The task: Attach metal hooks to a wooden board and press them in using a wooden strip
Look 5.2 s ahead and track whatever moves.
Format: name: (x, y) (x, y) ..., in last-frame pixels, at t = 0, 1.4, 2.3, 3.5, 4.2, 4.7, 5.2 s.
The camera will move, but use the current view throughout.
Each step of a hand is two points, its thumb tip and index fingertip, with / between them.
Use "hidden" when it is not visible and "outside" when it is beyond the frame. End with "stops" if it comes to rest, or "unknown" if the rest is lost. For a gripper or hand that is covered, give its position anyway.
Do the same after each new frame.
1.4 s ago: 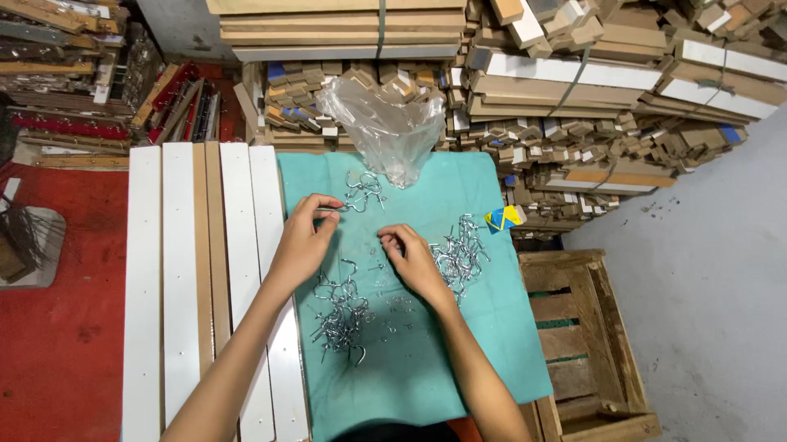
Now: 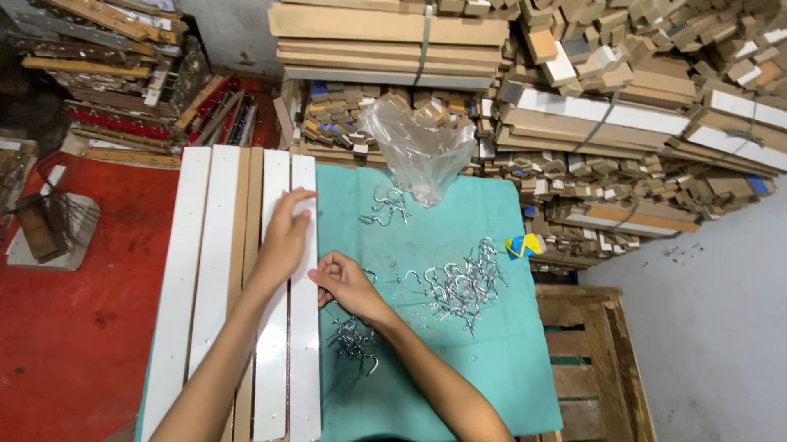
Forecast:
white-faced wooden board: (304, 289) (307, 303) (374, 280) (381, 243) (392, 261) (366, 233) (354, 178)
left hand: (306, 214)/(318, 193) (296, 221)/(305, 196) (322, 247)/(305, 204) (316, 201)/(315, 179) (369, 239)/(337, 190) (225, 216)/(252, 196) (396, 242)/(378, 211)
right hand: (310, 273)/(315, 275) (304, 275)/(317, 276) (373, 241)/(341, 250) (392, 262)/(378, 253) (389, 281)/(391, 275) (424, 254)/(436, 238) (381, 276)/(406, 254)

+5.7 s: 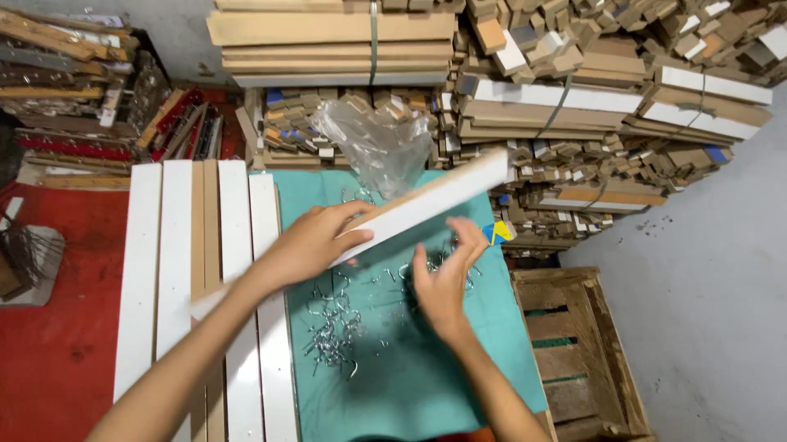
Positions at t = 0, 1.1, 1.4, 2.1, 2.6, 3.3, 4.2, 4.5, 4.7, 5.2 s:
white-faced wooden board: (359, 235) (296, 274) (289, 265) (297, 263) (292, 266) (289, 269) (288, 268) (285, 269) stops
metal screw hook: hidden (382, 279) (385, 273) (381, 261) (410, 256) (417, 256) (422, 249) stops
left hand: (365, 234)/(380, 220) (334, 277)/(323, 246) (324, 271)/(323, 241) (330, 270)/(325, 243) (326, 274)/(322, 246) (324, 276)/(328, 244) stops
right hand: (420, 246)/(447, 220) (389, 283)/(392, 273) (390, 271)/(391, 269) (393, 260)/(380, 259) (414, 255)/(403, 257) (419, 252)/(417, 263) (425, 249)/(419, 248) (425, 249)/(426, 256) stops

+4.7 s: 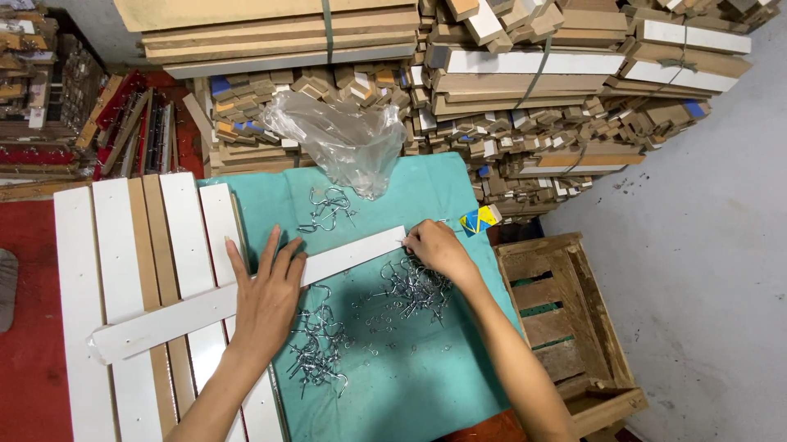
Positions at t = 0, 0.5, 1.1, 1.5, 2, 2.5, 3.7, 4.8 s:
white-faced wooden board: (256, 291) (256, 296) (260, 295) (258, 296) (267, 292) (269, 310) (268, 300) (271, 301)
metal screw hook: (405, 242) (400, 240) (398, 243) (394, 245) (397, 251) (399, 258) (393, 259) (382, 245)
left hand: (303, 286)/(303, 256) (304, 288)/(303, 259) (306, 291)/(302, 260) (306, 292)/(298, 262) (380, 255)/(355, 239) (393, 262)/(367, 258) (319, 295)/(305, 269) (320, 295)/(305, 269)
right hand: (408, 240)/(409, 255) (405, 240)/(406, 250) (407, 240)/(404, 246) (397, 232)/(402, 234) (404, 255)/(410, 261) (403, 254)/(402, 267) (402, 260)/(411, 254) (344, 317)/(335, 317)

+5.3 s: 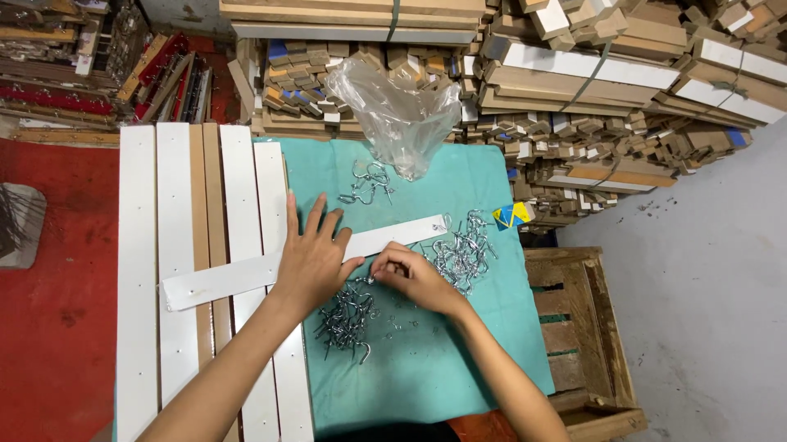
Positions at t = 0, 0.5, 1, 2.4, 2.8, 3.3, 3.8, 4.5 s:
white-faced wooden board: (307, 260) (309, 235) stops
metal screw hook: (368, 277) (396, 217) (378, 240) (430, 217) (403, 220) stops
left hand: (367, 258)/(347, 233) (361, 235)/(346, 208) stops
right hand: (375, 275)/(372, 274) (404, 213)/(394, 202) (392, 230)/(379, 223) (427, 222)/(431, 218) (404, 225)/(401, 222) stops

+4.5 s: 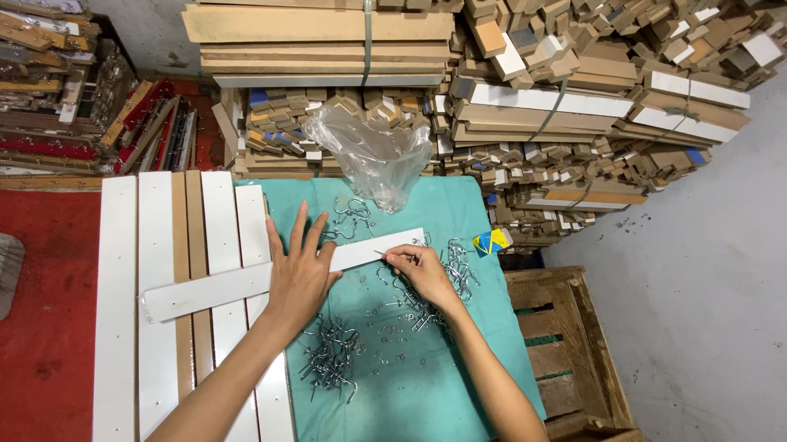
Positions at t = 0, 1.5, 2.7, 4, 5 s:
white-faced wooden board: (287, 273) (287, 275) (290, 278) (287, 274) (328, 260)
metal screw hook: (384, 254) (378, 257) (376, 256) (408, 249) (408, 249)
metal screw hook: hidden hidden hidden (396, 281) (372, 285)
left hand: (338, 273)/(332, 246) (337, 274)/(331, 248) (337, 275)/(338, 255) (314, 290)/(299, 253) (342, 271)/(307, 253)
right hand: (388, 259)/(384, 255) (382, 258)/(387, 261) (374, 255)/(379, 266) (410, 278)/(401, 283) (381, 290)/(386, 290)

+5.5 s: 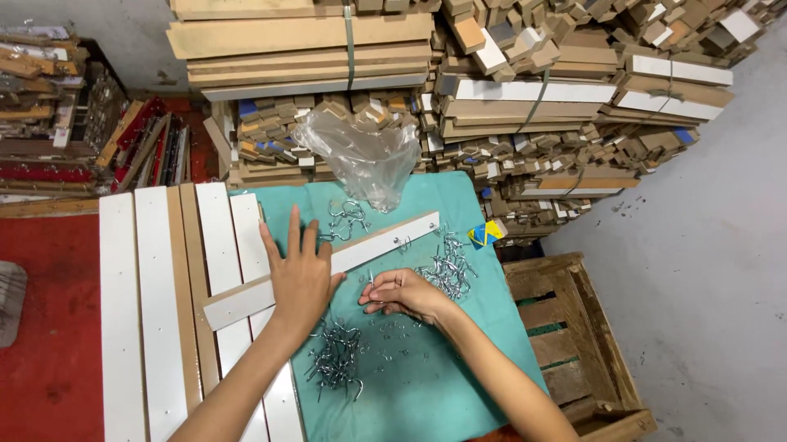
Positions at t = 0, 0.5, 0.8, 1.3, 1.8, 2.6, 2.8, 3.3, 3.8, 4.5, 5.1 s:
white-faced wooden board: (327, 266) (325, 266) (326, 268) (328, 268) (328, 266) (328, 266) (328, 266) (326, 269) (329, 268) (359, 256) (354, 264)
metal screw hook: (371, 282) (371, 281) (371, 272) (363, 273) (362, 267) (361, 269) (360, 267) (356, 270) (355, 273) (384, 258) (384, 258)
left hand: (341, 278)/(326, 249) (342, 277)/(326, 248) (341, 278)/(327, 249) (342, 278)/(326, 248) (343, 273)/(326, 251) (345, 272)/(331, 251) (344, 274)/(331, 250) (339, 279)/(333, 253) (327, 280)/(307, 267) (356, 261)/(337, 257) (325, 275)/(321, 273)
right hand: (369, 298)/(370, 293) (368, 291)/(354, 292) (363, 283)/(365, 279) (370, 281)/(358, 283) (369, 271)/(361, 278) (364, 273)/(364, 281) (360, 275)/(369, 286) (347, 269)/(355, 280) (358, 297)/(357, 272) (366, 317)/(365, 314) (365, 306)/(347, 299)

